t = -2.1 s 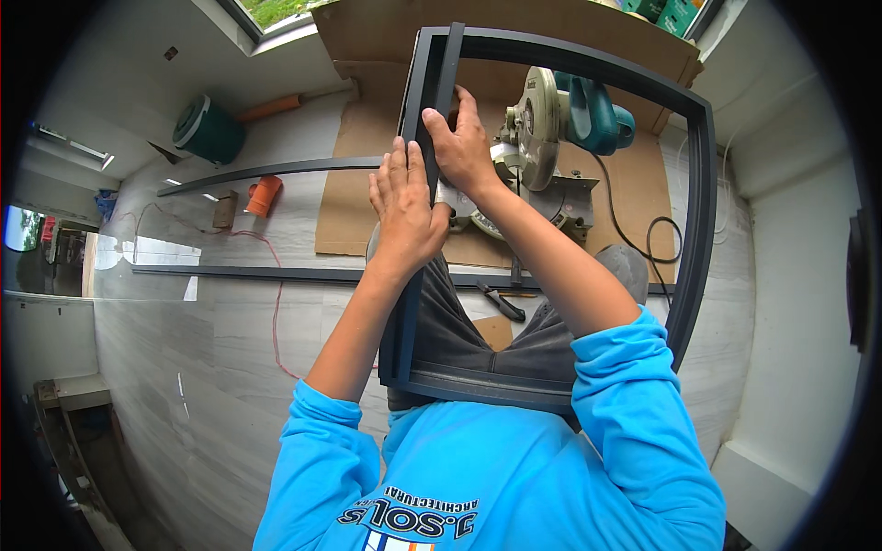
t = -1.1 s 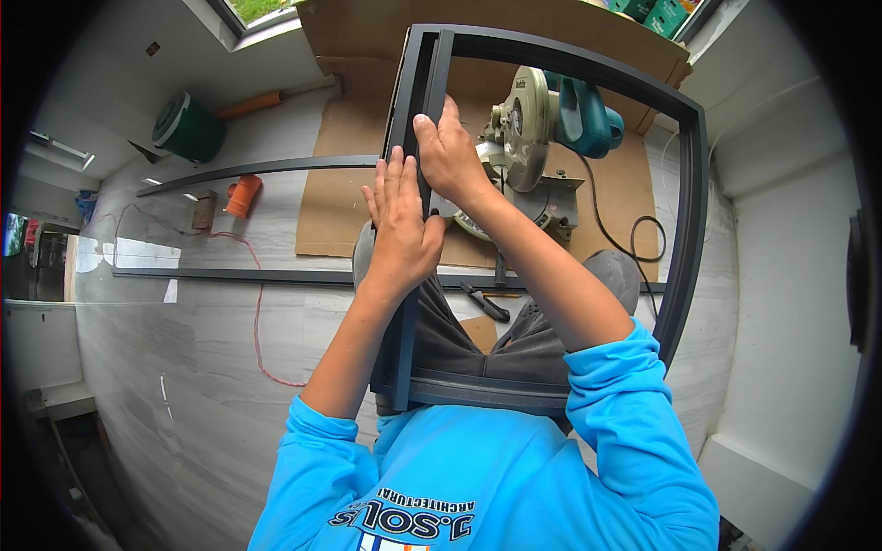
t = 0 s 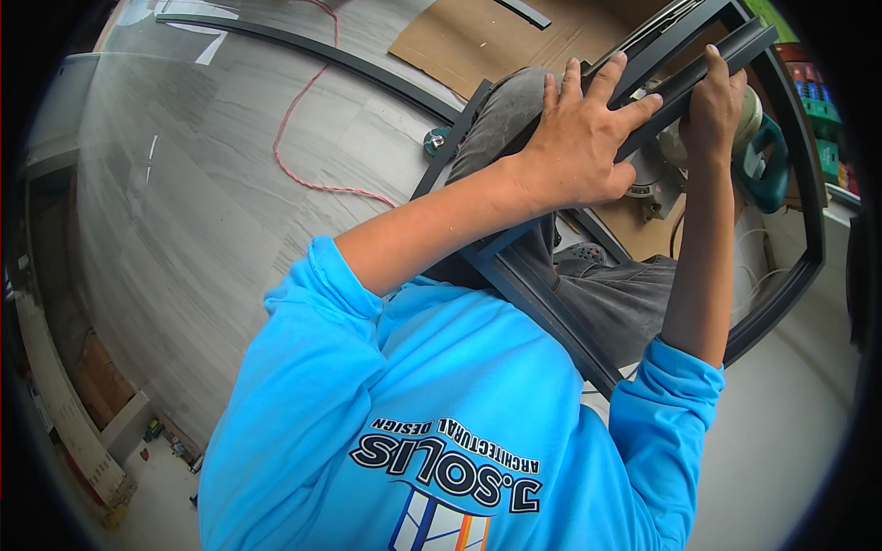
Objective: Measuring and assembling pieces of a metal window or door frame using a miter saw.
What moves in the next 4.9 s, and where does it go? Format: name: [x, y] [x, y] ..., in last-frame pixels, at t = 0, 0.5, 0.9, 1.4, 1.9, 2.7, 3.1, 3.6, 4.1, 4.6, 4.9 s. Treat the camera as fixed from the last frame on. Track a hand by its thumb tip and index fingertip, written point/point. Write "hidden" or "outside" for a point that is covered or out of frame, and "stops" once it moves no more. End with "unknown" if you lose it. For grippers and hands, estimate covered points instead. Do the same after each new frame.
dark rectangular metal window frame: [648, 200] [669, 186] [683, 190] [667, 190] [667, 189] [658, 200] stops
dark metal trim strip: [627, 138] [642, 120] [634, 108] [610, 104] [614, 103] [581, 120] [581, 120] hidden hidden hidden hidden
dark metal trim strip: [448, 149] [448, 149] [448, 149] hidden hidden [433, 162] [458, 137] [383, 67] [768, 294] [756, 267] [829, 240]
left hand: [622, 157]/[652, 98] [611, 161]/[637, 95] [599, 149]/[627, 62] [583, 143]/[560, 64] [585, 140]/[567, 67] [413, 188]/[398, 163] [431, 194]/[418, 186] [374, 104]/[379, 110] [587, 252]/[576, 227] [694, 264]/[674, 240] unknown
right hand: [710, 46]/[709, 46] [693, 54]/[699, 54] [673, 40]/[683, 37] [663, 35]/[682, 36] [624, 32]/[633, 20] [702, 217]/[703, 207] [628, 335]/[627, 310] [606, 447]/[594, 436] [830, 272]/[826, 244] [815, 279]/[805, 262] [664, 423]/[665, 421]

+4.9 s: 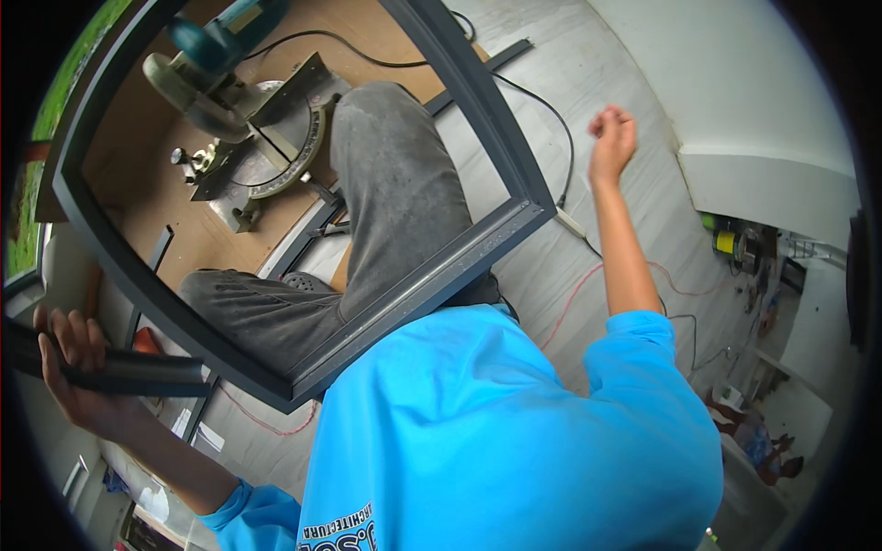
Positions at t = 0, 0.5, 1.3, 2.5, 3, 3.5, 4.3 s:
dark metal trim strip: [62, 361] [51, 302] [115, 220] hidden hidden [168, 393] [192, 390]
metal file with blue handle: hidden [457, 312] [644, 174] [158, 262] [255, 193] [173, 253] [157, 188]
left hand: [46, 348]/[47, 303] [39, 287]/[49, 266] [139, 184]/[143, 164] [36, 351]/[31, 327] unknown
right hand: [608, 111]/[607, 108] [454, 303]/[472, 296] [640, 150]/[637, 127] [154, 312]/[161, 289] [232, 227]/[218, 182] [186, 271]/[132, 221] [123, 234]/[144, 226]

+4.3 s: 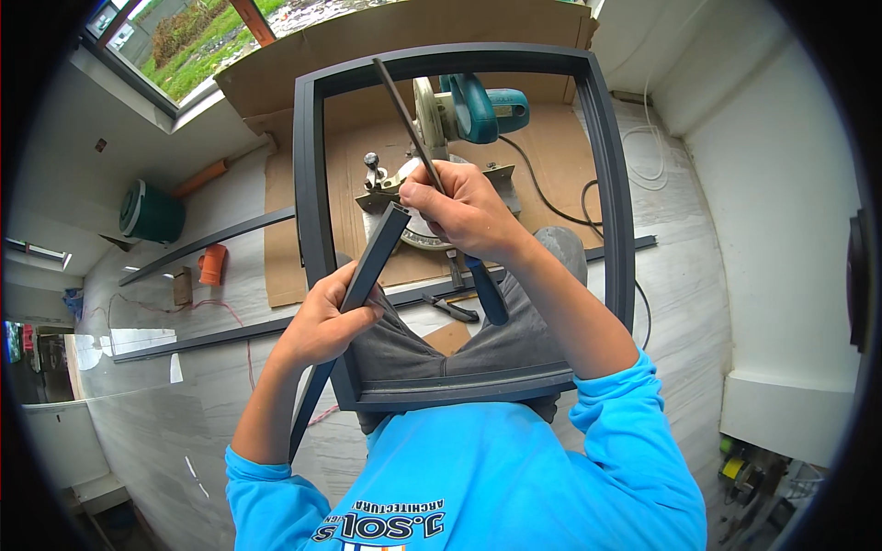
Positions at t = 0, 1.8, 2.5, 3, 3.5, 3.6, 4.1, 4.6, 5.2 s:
dark metal trim strip: [338, 331] [583, 210] [601, 206] [610, 235] [611, 234] [609, 232] [611, 231] [614, 225] [611, 205]
left hand: [376, 315]/[375, 299] [586, 188]/[589, 208] [602, 186]/[589, 198] [613, 188]/[586, 190] [619, 194]/[597, 191] [618, 192]/[596, 189] [619, 194]/[592, 189] [625, 194]/[596, 187] [624, 198]/[599, 194]
right hand: [399, 196]/[405, 204] [566, 392]/[564, 393] [596, 283]/[638, 224] [607, 273]/[620, 230] [610, 276]/[623, 237] [612, 276]/[624, 237] [612, 275]/[624, 237] [616, 273]/[625, 237] [611, 271]/[636, 228]

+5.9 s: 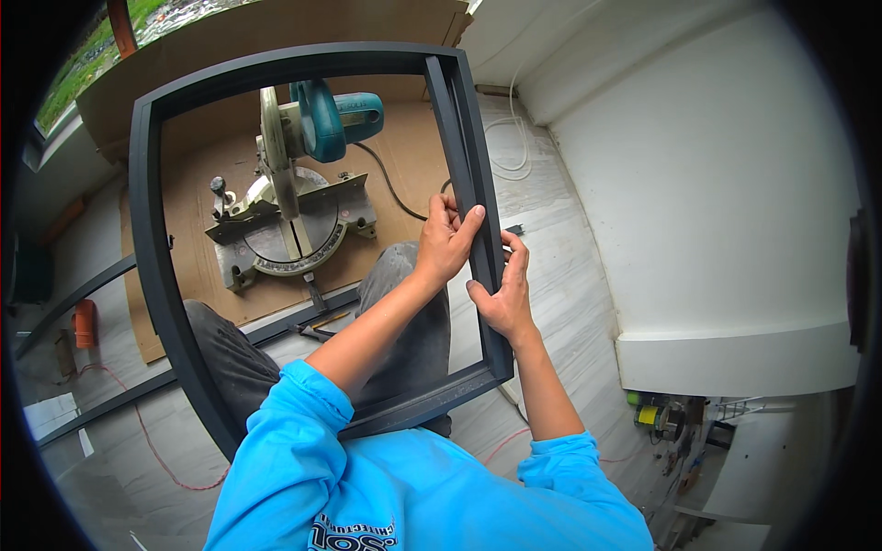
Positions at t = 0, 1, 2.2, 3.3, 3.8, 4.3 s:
dark rectangular metal window frame: [317, 237] [319, 236] [316, 233] [305, 228] [336, 232] [355, 261]
dark metal trim strip: [467, 209] [477, 209] [476, 210] [473, 212] [469, 214] [464, 230]
left hand: [478, 208]/[461, 211] [491, 213]/[463, 212] [464, 171]/[488, 196] [466, 170]/[487, 196] [451, 158]/[487, 187] [443, 158]/[481, 190]
right hand: [474, 284]/[505, 234] [434, 96]/[462, 78] [439, 99]/[448, 81] [438, 85]/[443, 82] [473, 314]/[495, 256] [474, 347]/[483, 295]

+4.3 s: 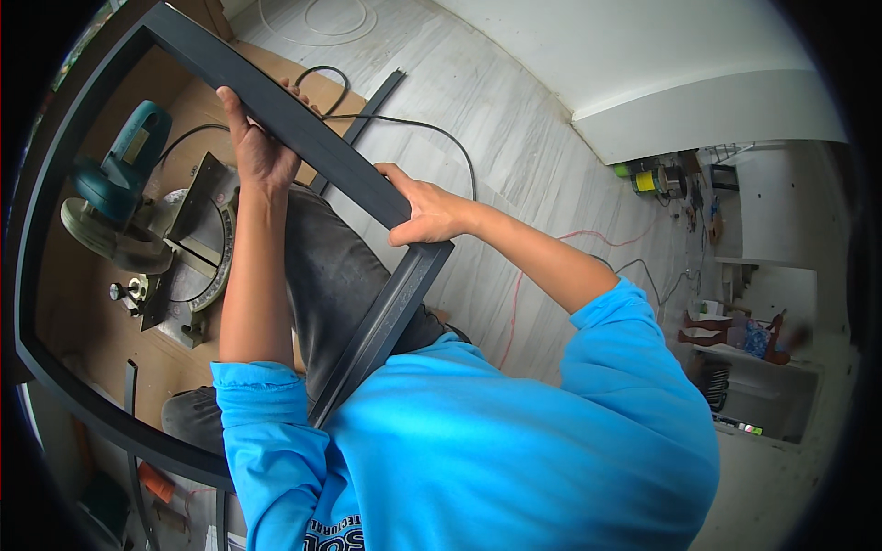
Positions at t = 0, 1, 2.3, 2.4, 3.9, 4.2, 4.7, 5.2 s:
dark rectangular metal window frame: [220, 262] [195, 245] [178, 320] [179, 313] [178, 288] [177, 285] [188, 260] [169, 153]
left hand: [219, 95]/[288, 81] [386, 205]/[355, 186] [248, 461]/[202, 475] [268, 461]/[217, 476] unknown
right hand: [396, 239]/[376, 174] [411, 255]/[403, 193] [298, 165]/[269, 87] [328, 188]/[300, 112] [243, 97]/[220, 18] [243, 100]/[225, 20] [236, 115]/[278, 49] [363, 29]/[372, 6]

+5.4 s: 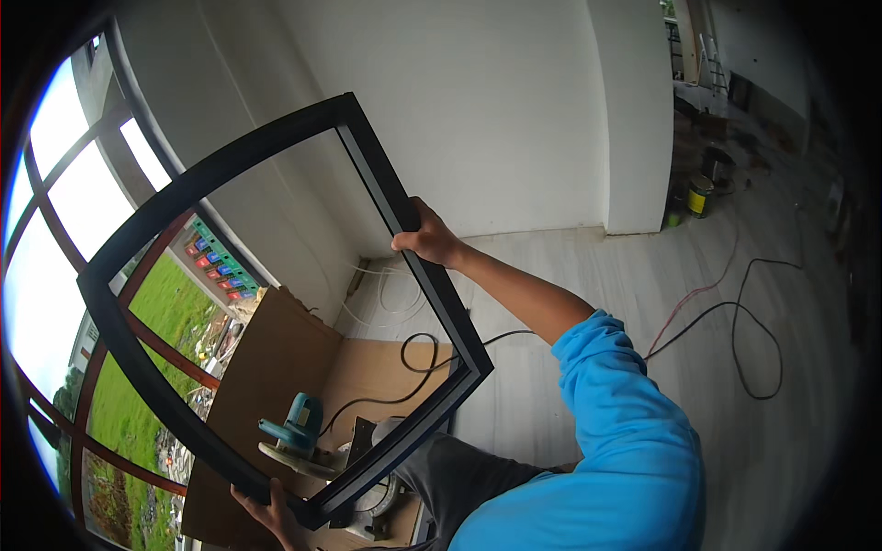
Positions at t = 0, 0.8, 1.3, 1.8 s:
dark rectangular metal window frame: [283, 310] [498, 301] [517, 370] [570, 395]
left hand: [271, 481]/[242, 477] [405, 359]/[383, 349] [436, 394]/[429, 391] [393, 430]/[387, 425]
right hand: [394, 244]/[398, 220] [592, 305]/[595, 304] [607, 365]/[610, 365] [641, 396]/[645, 397]

